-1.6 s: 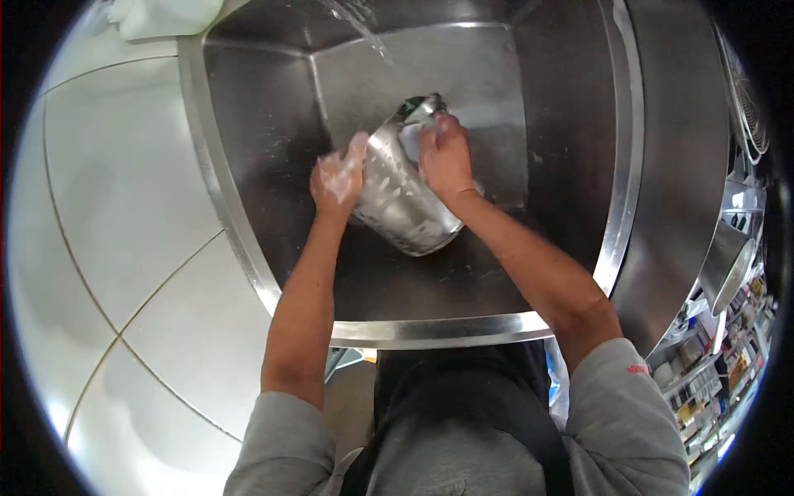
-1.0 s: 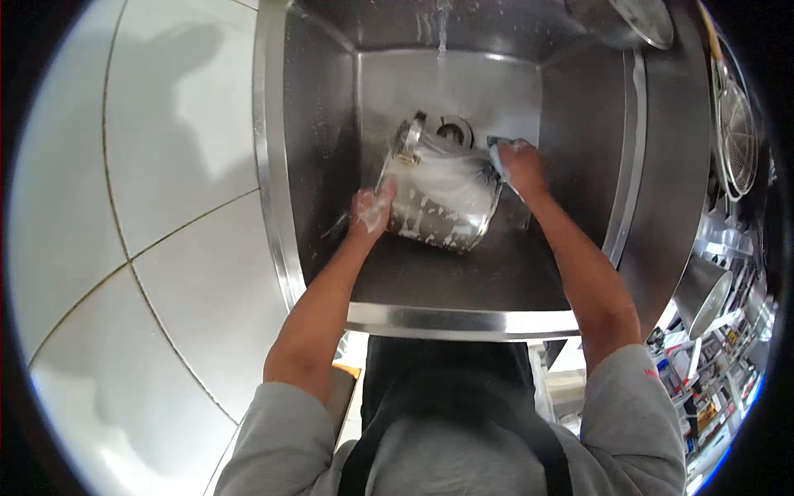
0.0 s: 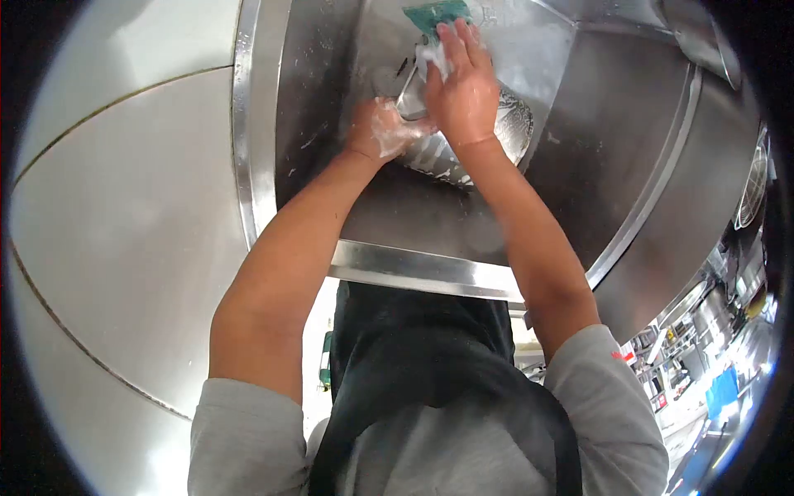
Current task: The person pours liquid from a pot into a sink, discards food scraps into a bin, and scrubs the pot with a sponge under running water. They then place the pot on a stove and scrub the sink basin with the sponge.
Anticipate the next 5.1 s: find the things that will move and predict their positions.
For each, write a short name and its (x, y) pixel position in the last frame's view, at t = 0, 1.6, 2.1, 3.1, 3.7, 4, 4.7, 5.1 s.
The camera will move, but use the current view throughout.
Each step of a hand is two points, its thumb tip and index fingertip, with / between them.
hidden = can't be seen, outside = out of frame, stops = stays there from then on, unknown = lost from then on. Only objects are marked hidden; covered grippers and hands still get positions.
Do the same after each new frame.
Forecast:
pale blue sponge with green scouring pad: (434, 35) hidden (422, 63) (464, 77) (449, 57) (426, 61) (446, 84) (457, 98)
left hand: (441, 132)/(398, 122) (421, 85)/(401, 113) (420, 96)/(404, 109) (425, 87)/(413, 106) (441, 91)/(422, 105) (458, 114)/(423, 112) unknown
right hand: (432, 67)/(444, 30) (441, 23)/(440, 18) (432, 72)/(440, 49) (465, 80)/(481, 63) (443, 46)/(461, 38) (436, 53)/(451, 39) unknown

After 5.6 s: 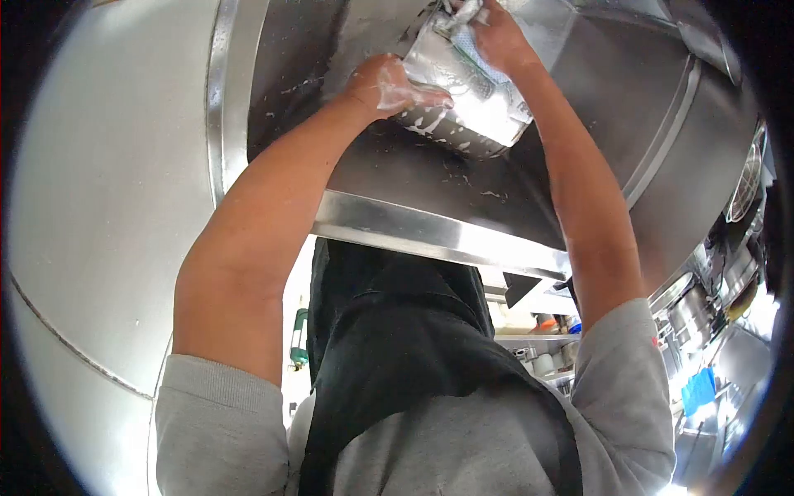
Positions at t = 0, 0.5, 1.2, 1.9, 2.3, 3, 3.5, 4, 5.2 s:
stainless steel stock pot: (466, 87) (466, 83) (471, 91) (465, 84) (467, 82) (471, 85) (474, 88) (478, 93) (477, 100)
pale blue sponge with green scouring pad: (476, 50) outside (483, 25) (476, 55) (493, 83) (534, 100) (477, 47) (477, 43) (457, 75)
left hand: (445, 113)/(391, 90) (448, 107)/(398, 92) (437, 103)/(408, 82) (443, 113)/(399, 95) (447, 115)/(401, 92) (452, 114)/(397, 102) (453, 114)/(407, 99) (454, 116)/(411, 104) (461, 122)/(406, 102)
right hand: (481, 34)/(480, 22) outside (414, 11)/(430, 7) (489, 43)/(486, 27) (495, 49)/(481, 25) (540, 74)/(533, 65) (464, 7)/(473, 7) (478, 11)/(485, 14) (471, 37)/(474, 20)

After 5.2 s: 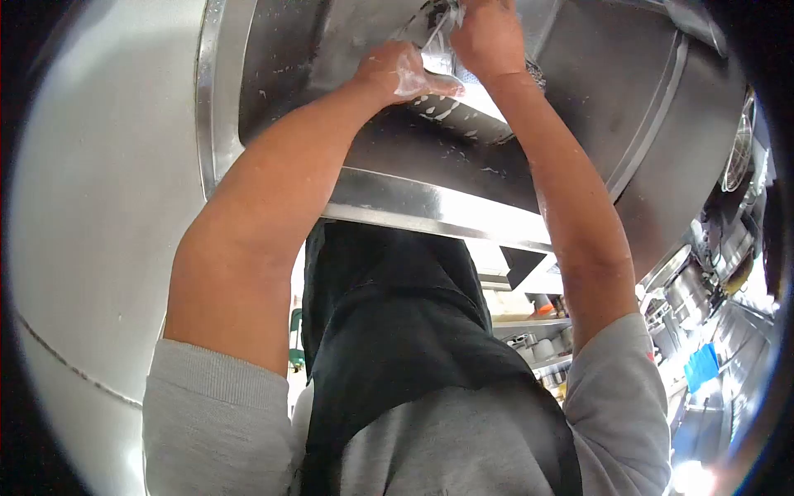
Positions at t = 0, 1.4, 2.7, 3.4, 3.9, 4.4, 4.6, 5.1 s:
stainless steel stock pot: (474, 77) (479, 60) (487, 74) (495, 67) (503, 73) (457, 51) (427, 32) (432, 20)
pale blue sponge with green scouring pad: (454, 52) (506, 53) (476, 51) (478, 49) (478, 64) (589, 81) (495, 51) (513, 1)
left hand: (459, 97)/(402, 82) (462, 100)/(410, 85) (453, 103)/(409, 84) (456, 16)/(440, 28) (468, 32)/(439, 64) outside/(380, 9) outside/(350, 10) outside/(352, 11)
right hand: (467, 14)/outside (501, 63)/(513, 50) (481, 69)/(495, 38) (472, 37)/(488, 16) (498, 55)/(512, 40) (592, 61)/(592, 57) (515, 32)/(523, 26) outside

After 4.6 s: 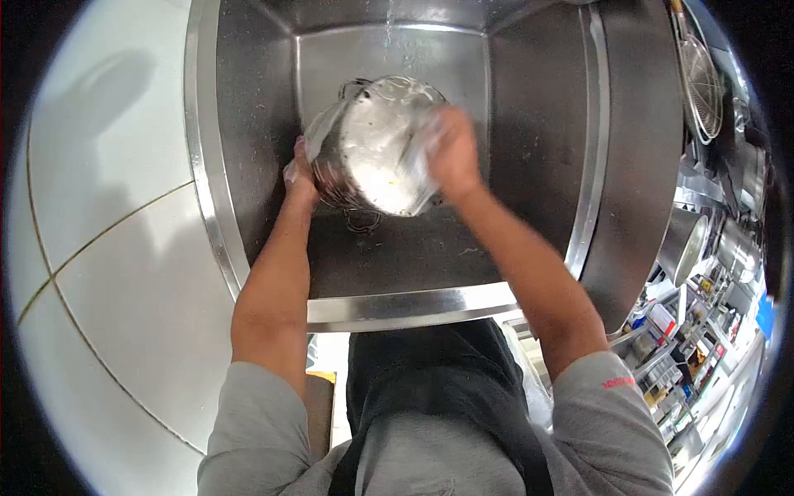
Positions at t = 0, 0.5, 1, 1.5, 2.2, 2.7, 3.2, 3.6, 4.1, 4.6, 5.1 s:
stainless steel stock pot: (378, 146) (380, 131) (432, 78) (415, 51) (406, 51) (406, 51) (406, 51) (419, 47) (401, 45) (391, 44) (398, 42)
pale blue sponge with green scouring pad: (424, 151) (429, 88) (448, 73) (438, 11) (421, 13) (436, 41) (451, 51) (471, 49) (443, 24) (418, 57) (448, 90)
black abrasive pad: hidden hidden outside outside outside (397, 1) (417, 22) (445, 11) outside (350, 60) (452, 50)
left hand: (302, 137)/(315, 146) (299, 142)/(319, 145) (371, 108)/(386, 119) (362, 86)/(409, 73) outside (434, 49)/(428, 32) outside (365, 57)/(381, 86) (347, 73)/(398, 65) (320, 95)/(373, 65) (372, 43)/(329, 45)
right hand: (434, 125)/(438, 114) (429, 72)/(439, 61) (426, 63)/(441, 48) (392, 26)/(403, 5) outside outside/(431, 0) (419, 40)/(443, 13) (443, 31)/(454, 13) (398, 30)/(411, 5) (371, 73)/(366, 44) (441, 50)/(473, 49)

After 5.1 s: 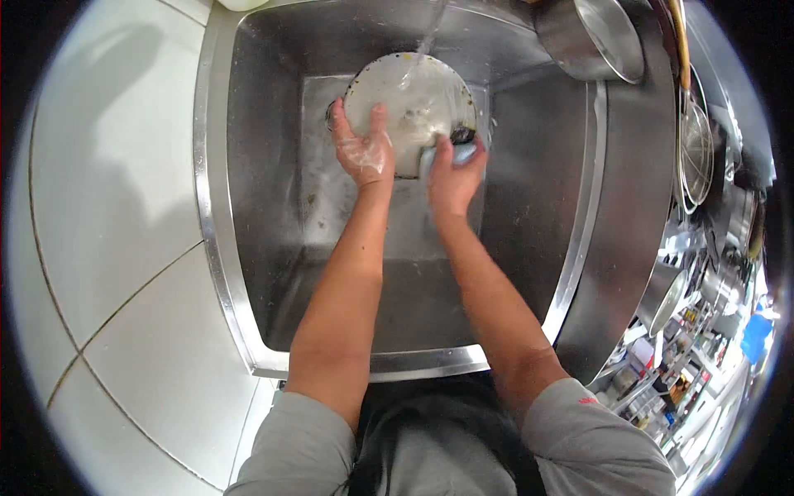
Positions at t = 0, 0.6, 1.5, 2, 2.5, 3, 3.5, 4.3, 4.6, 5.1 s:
stainless steel stock pot: (409, 117) (415, 134) (409, 122) (406, 123) (425, 138) (425, 138) (390, 123) (411, 125) (390, 124) (349, 148)
pale blue sponge with green scouring pad: (449, 156) (443, 156) (441, 106) (432, 159) (593, 38) (604, 39) stops
black abrasive pad: (462, 134) (469, 135) (456, 88) (456, 134) hidden hidden hidden hidden hidden hidden
left hand: (383, 111)/(339, 104) (384, 107)/(350, 90) (365, 97)/(334, 90) (361, 94)/(331, 90) outside outside (320, 144)/(325, 145) (329, 102)/(349, 104) (361, 121)/(315, 102) (380, 94)/(380, 82)
right hand: (449, 123)/(479, 120) (448, 132)/(474, 128) (432, 101)/(451, 97) (436, 141)/(456, 139) (603, 4)/outside (440, 20)/(430, 22) (397, 133)/(423, 88) (337, 187)/(344, 160) (454, 128)/(455, 125) (383, 187)/(387, 181)

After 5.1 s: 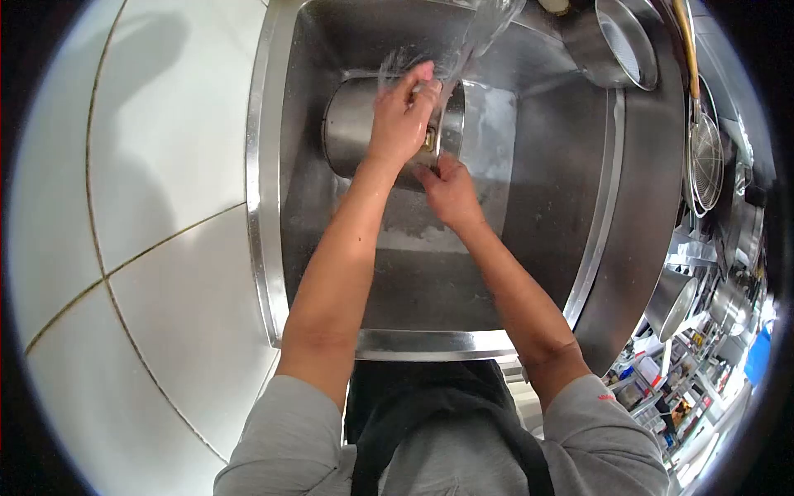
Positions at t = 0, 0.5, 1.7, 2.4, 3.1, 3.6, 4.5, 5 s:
stainless steel stock pot: (392, 131) (417, 143) (386, 152) (404, 147) (447, 164) (436, 154) (418, 150) (471, 161)
left hand: (427, 84)/(426, 74) (424, 98)/(440, 96) (404, 99)/(410, 102) (411, 133)/(389, 114) (381, 123)/(387, 115) (367, 132)/(376, 120) (495, 277)/(506, 235) (509, 113)/(468, 89)
right hand: (420, 171)/(424, 167) (444, 116)/(430, 122) (434, 79)/(405, 91) (434, 105)/(429, 109) (456, 71)/(429, 83) (386, 93)/(404, 97) (508, 167)/(482, 165) (530, 161)/(505, 182)

